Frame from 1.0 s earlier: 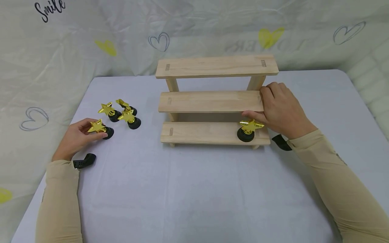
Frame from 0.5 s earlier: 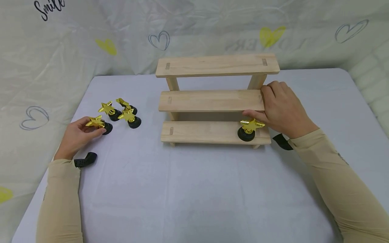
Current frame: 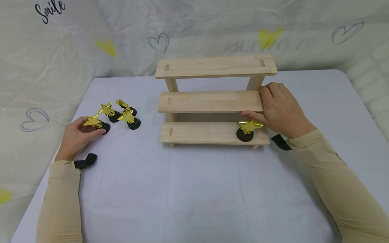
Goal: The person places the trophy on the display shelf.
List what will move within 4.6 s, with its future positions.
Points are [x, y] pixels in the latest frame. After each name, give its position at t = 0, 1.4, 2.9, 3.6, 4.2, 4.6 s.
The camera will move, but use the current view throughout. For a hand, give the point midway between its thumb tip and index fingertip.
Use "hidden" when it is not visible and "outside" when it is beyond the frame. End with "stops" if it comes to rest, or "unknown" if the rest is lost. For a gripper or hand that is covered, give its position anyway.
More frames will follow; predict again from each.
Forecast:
gold star trophy with black base: [98, 124] [93, 120] [91, 115] [92, 112] [95, 111] hidden
left hand: [104, 128] [101, 123] [98, 117] [98, 112] [101, 111] unknown

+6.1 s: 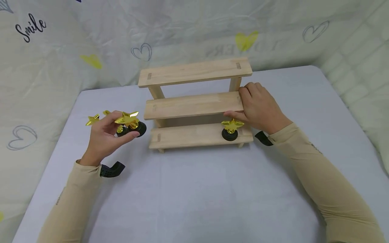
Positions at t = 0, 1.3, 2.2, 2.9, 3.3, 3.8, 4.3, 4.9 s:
gold star trophy with black base: [132, 124] [162, 133] [166, 133] stops
left hand: [139, 127] [167, 136] [172, 137] [172, 136] [171, 136] [163, 135] [138, 126] unknown

